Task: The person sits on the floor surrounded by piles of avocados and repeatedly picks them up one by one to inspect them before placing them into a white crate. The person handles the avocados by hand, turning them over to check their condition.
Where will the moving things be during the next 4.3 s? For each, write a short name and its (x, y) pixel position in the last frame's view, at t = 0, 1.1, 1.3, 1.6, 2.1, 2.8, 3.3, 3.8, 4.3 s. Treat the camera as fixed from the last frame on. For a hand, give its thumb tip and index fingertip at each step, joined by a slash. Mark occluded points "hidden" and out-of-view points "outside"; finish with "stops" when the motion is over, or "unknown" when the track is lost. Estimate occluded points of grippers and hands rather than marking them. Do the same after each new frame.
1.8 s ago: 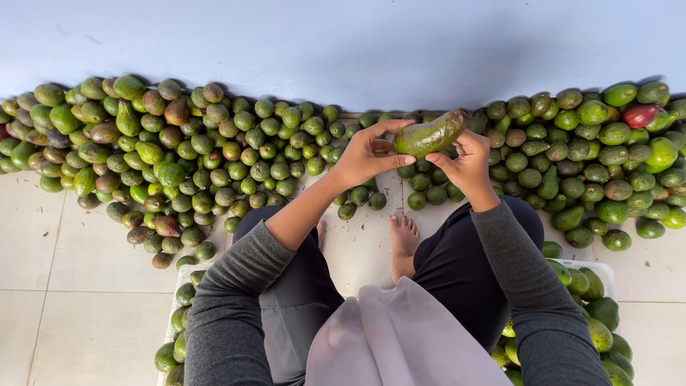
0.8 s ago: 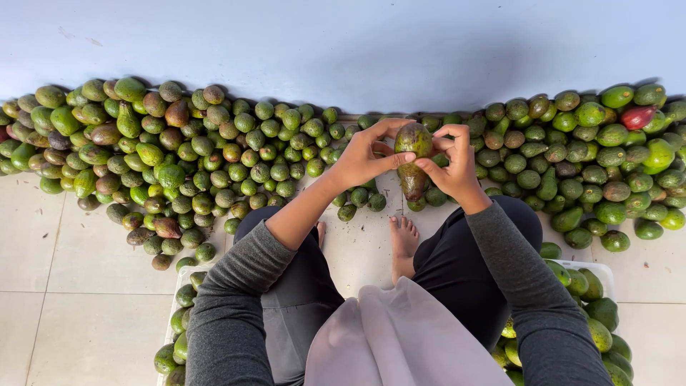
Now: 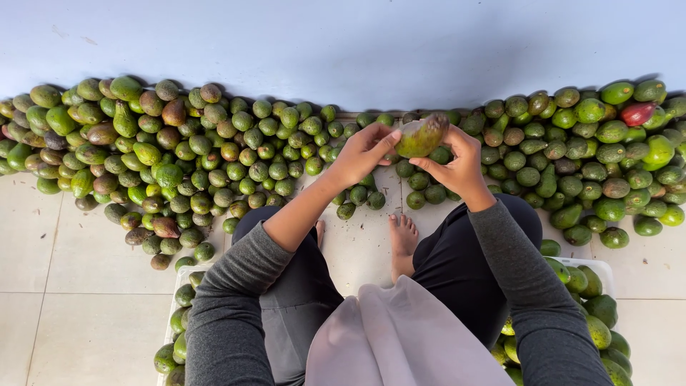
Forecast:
long green-brown avocado: (420, 136) (401, 140) (399, 142) (409, 138) (405, 134) (407, 138) (398, 144) (389, 140) (410, 147)
left hand: (400, 132)/(398, 139) (389, 117)/(390, 117) (394, 120)/(393, 117) (407, 136)/(404, 111) (393, 126)/(388, 110) (399, 126)/(393, 104) (402, 130)/(401, 102) (389, 122)/(385, 106) (412, 171)/(411, 119)
right hand: (411, 157)/(420, 128) (399, 164)/(416, 129) (393, 166)/(412, 136) (401, 170)/(428, 132) (410, 164)/(421, 121) (407, 167)/(425, 122) (399, 172)/(412, 123) (394, 168)/(403, 139) (428, 146)/(424, 126)

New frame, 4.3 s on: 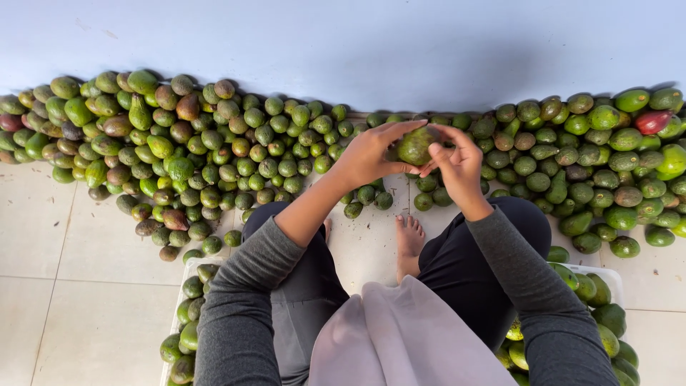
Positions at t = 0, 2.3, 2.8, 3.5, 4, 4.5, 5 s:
long green-brown avocado: (419, 146) outside outside outside stops
round green avocado with brown scars: (244, 200) (244, 200) (244, 200) (244, 200) (244, 200) (258, 212) (238, 186)
left hand: (420, 169)/(421, 118) outside outside (187, 256)/(183, 252) (259, 207)/(244, 209) (265, 208)/(248, 204) (244, 181)/(224, 187)

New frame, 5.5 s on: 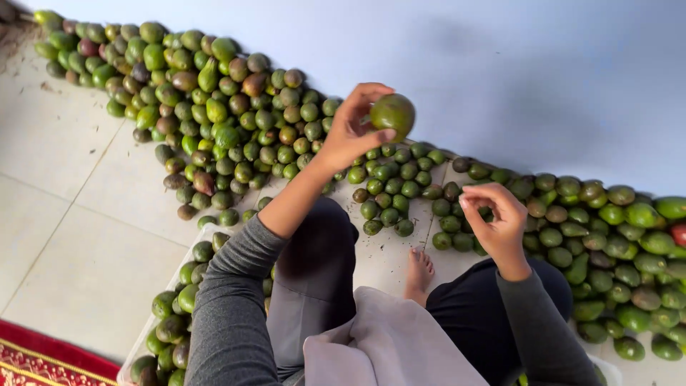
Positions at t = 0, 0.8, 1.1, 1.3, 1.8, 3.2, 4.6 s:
round green avocado with brown scars: (392, 116) (484, 197) (487, 198) (481, 195) (493, 195) (478, 195) (488, 189)
left hand: (396, 133)/(388, 90) (471, 185)/(488, 173) (479, 213)/(514, 188) (477, 212)/(504, 177) (485, 230)/(516, 176) (481, 203)/(479, 178) (484, 206)/(492, 162)
right hand: (462, 196)/(465, 186) (477, 218)/(508, 179) (491, 216)/(504, 181) (482, 216)/(505, 177) (485, 218)/(516, 181) (483, 213)/(499, 196) (482, 208)/(518, 181)

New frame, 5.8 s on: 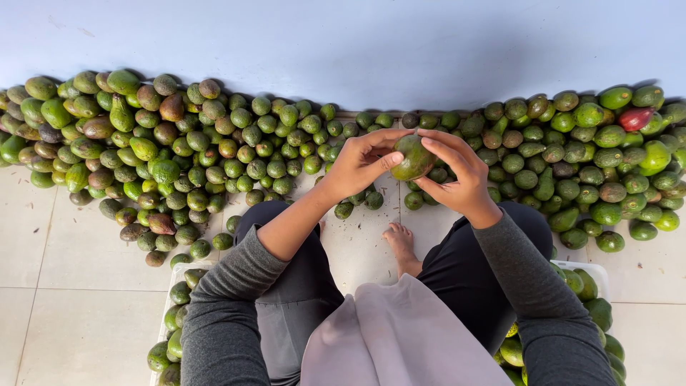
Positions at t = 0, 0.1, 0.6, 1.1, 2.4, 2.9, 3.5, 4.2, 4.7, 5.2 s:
round green avocado with brown scars: (412, 158) (414, 157) (411, 151) (427, 161) (439, 148) (527, 192) (606, 374) (513, 322) (512, 322) hidden
left hand: (405, 155)/(412, 128) (407, 158)/(417, 124) (410, 175)/(403, 127) (419, 195)/(424, 137) (424, 181)/(422, 128) (418, 173)/(421, 131) (411, 160)/(418, 136) (394, 159)/(406, 139) (385, 165)/(397, 144) (342, 190)/(338, 163)
right hand: (412, 169)/(422, 138) (412, 176)/(427, 135) (409, 178)/(428, 131) (423, 183)/(432, 136) (458, 154)/(434, 123) (571, 188)/(534, 162) (647, 382)/(629, 369) (481, 292)/(481, 288) (472, 281)/(489, 273) (483, 202)/(496, 187)

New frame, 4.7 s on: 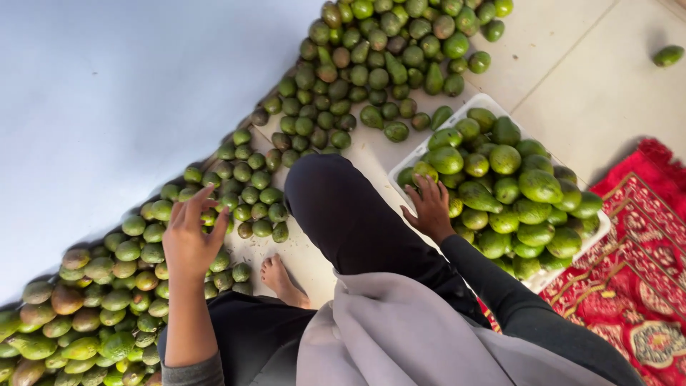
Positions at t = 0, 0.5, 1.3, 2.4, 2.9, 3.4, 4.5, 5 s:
bright green pear-shaped avocado: (396, 131) (396, 131) (357, 99) (256, 169) (247, 177) (257, 173) (251, 171) (250, 160)
left hand: (225, 208)/(211, 188) (229, 247)/(212, 225) (223, 240)/(206, 214) (224, 225)/(185, 198) (219, 227)/(168, 196) (198, 217)/(212, 205) (176, 211)/(188, 187) (205, 214)/(179, 185)
right hand: (401, 201)/(405, 184) (365, 126)/(363, 106) (335, 94)/(342, 77) (221, 182)/(204, 168) (217, 182)/(194, 174) (225, 217)/(185, 205) (224, 219)/(188, 186) (228, 177)/(209, 168)

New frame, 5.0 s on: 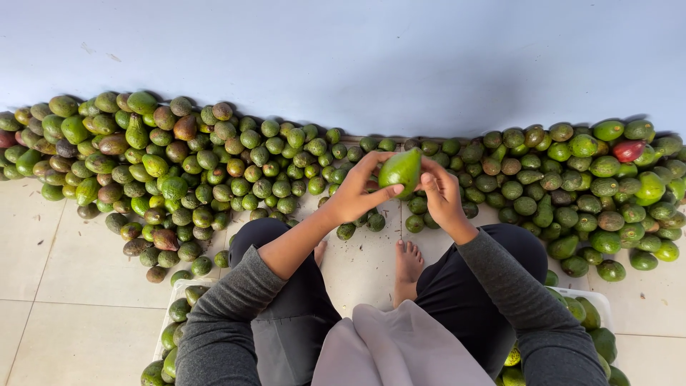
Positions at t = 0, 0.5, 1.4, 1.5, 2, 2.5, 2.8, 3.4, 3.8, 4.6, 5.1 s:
left hand: (400, 187)/(398, 153) (390, 174)/(397, 147) (393, 181)/(397, 152) (400, 193)/(400, 150) (395, 181)/(397, 164) (406, 195)/(402, 149) (390, 171)/(392, 148) (405, 193)/(399, 142) (401, 188)/(397, 147) (396, 177)/(397, 149) (389, 166)/(397, 141)
right hand: (424, 178)/(414, 159) (405, 190)/(417, 155) (408, 192)/(428, 156) (418, 188)/(437, 158) (403, 184)/(413, 163) (408, 193)/(423, 157) (419, 179)/(412, 161) (420, 182)/(421, 155) (414, 174)/(414, 155) (410, 190)/(417, 158) (407, 184)/(414, 148)

